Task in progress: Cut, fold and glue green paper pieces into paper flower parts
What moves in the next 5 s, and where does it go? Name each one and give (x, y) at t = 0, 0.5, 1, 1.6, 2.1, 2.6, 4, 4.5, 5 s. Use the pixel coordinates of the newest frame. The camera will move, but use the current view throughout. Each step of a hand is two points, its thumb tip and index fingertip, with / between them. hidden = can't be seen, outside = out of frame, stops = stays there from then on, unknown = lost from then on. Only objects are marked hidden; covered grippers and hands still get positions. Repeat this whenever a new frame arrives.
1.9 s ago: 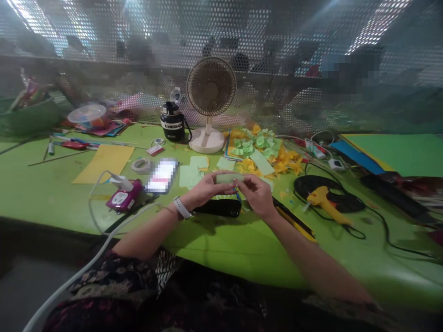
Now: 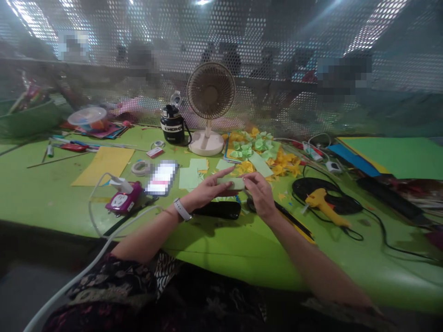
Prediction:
left hand: (235, 184)/(236, 167) (233, 186)/(232, 170) (231, 182)/(226, 167) (229, 183)/(224, 166) (227, 167)/(224, 175) (230, 177)/(220, 184) (235, 190)/(237, 192) (235, 190)/(233, 195) (239, 195)/(229, 199)
right hand: (242, 179)/(241, 180) (238, 179)/(241, 183) (233, 183)/(237, 189) (234, 182)/(238, 187) (232, 184)/(233, 187) (237, 194)/(226, 191) (234, 186)/(237, 187) (237, 182)/(241, 182) (236, 183)/(239, 188)

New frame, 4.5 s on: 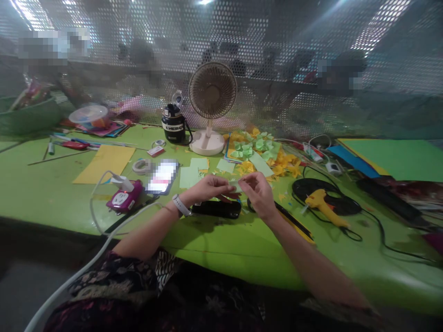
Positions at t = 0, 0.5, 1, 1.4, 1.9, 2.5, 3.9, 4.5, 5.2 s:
folded light green paper piece: (235, 186) (233, 186) (235, 183) (234, 181) (227, 177) (226, 176) (224, 170) stops
black-handled scissors: (251, 203) (251, 203) (251, 203) (251, 203) (251, 203) (250, 193) (237, 184) stops
left hand: (236, 189)/(234, 195) (240, 195)/(230, 199) (237, 191)/(229, 195) (236, 184)/(228, 189) (223, 166)/(217, 168) (227, 172)/(219, 172) (227, 168)/(220, 173) stops
right hand: (238, 182)/(242, 181) (237, 182)/(240, 188) (237, 183)/(243, 194) (235, 185)/(242, 194) (256, 178)/(260, 185) (261, 203)/(263, 201) (233, 192)/(241, 192) stops

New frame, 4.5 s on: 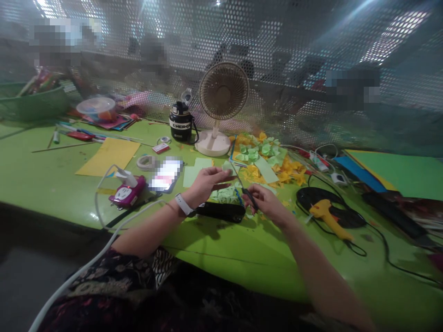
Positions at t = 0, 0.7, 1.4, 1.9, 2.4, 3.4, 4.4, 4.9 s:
folded light green paper piece: (230, 172) (231, 172) (230, 172) (229, 172) (230, 173) (229, 174) (226, 177) (228, 183)
left hand: (233, 171)/(223, 175) (233, 171)/(223, 175) (233, 170)/(224, 176) (230, 168)/(226, 173) (232, 169)/(227, 174) (232, 169)/(227, 173) (226, 165)/(227, 171) (228, 179)/(224, 156)
right hand: (239, 198)/(246, 197) (239, 196)/(246, 196) (238, 196)/(248, 198) (238, 195)/(248, 199) (237, 196)/(249, 200) (238, 196)/(249, 200) (247, 191)/(255, 194) (248, 196)/(254, 197)

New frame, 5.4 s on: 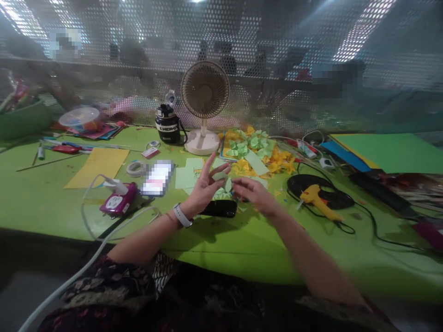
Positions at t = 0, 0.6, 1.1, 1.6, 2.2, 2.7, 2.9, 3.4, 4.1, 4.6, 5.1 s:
light green paper square: hidden hidden (257, 181) (257, 181) (260, 180) (261, 180) (262, 181) (236, 178) (233, 185) (232, 189) (230, 192)
light green paper square: hidden hidden hidden hidden (259, 181) (260, 181) (260, 181) (237, 178) (235, 186) (233, 189) (233, 192)
left hand: (227, 181)/(215, 151) (206, 161)/(202, 149) (207, 173)/(205, 170) (209, 175)/(208, 173) (211, 175)/(211, 172) (211, 176)/(211, 174) (211, 176)/(211, 173) (227, 177)/(230, 178) (227, 176)/(229, 182) (228, 181)/(229, 188) (230, 182)/(233, 188)
right hand: (231, 185)/(228, 186) (240, 181)/(245, 184) (261, 175)/(261, 178) (262, 185)/(265, 182) (265, 178)/(266, 179) unknown

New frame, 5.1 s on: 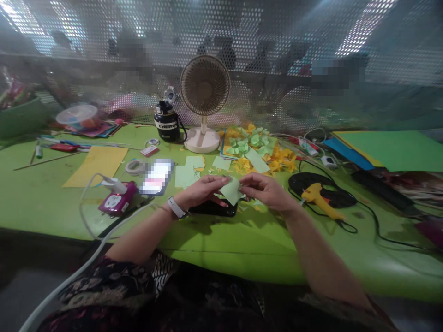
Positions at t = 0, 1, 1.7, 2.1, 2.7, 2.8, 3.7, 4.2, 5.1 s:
light green paper square: (230, 191) (230, 193) (230, 184) stops
light green paper square: (233, 191) (235, 191) (260, 171) (262, 182) hidden hidden hidden hidden hidden
left hand: (230, 181)/(233, 187) (231, 183)/(232, 188) (230, 179)/(226, 179) (228, 177)/(222, 177) (229, 180)/(229, 181) (229, 179)/(230, 179) (233, 184)/(235, 181) (233, 183)/(235, 182) (234, 185)/(230, 172)
right hand: (239, 191)/(237, 185) (238, 190)/(240, 186) (262, 170)/(267, 172) (251, 178)/(249, 166) (235, 185)/(232, 184) (236, 181)/(235, 182) (235, 181)/(238, 183) (236, 181)/(238, 183) (234, 181)/(240, 191)

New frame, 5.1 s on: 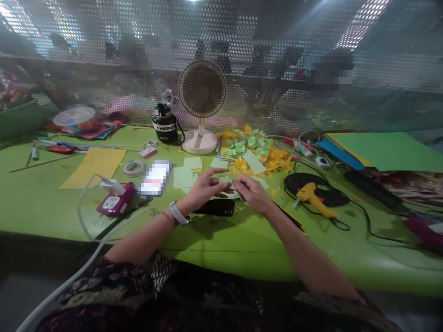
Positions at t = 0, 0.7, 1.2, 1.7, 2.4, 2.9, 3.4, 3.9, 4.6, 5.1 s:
left hand: (231, 185)/(228, 172) (229, 183)/(225, 172) (223, 177)/(220, 167) (225, 174)/(222, 169) (226, 178)/(222, 182) (229, 183)/(225, 186) (231, 186)/(231, 189) (232, 188)/(233, 189) (231, 188)/(231, 191) (233, 191)/(232, 195)
right hand: (231, 181)/(237, 191) (230, 185)/(236, 189) (236, 184)/(239, 189) (229, 187)/(234, 192) (234, 188)/(228, 191) (230, 187)/(227, 187) (230, 182)/(232, 184) (230, 182)/(232, 185) (230, 183)/(233, 186) (229, 184)/(236, 192)

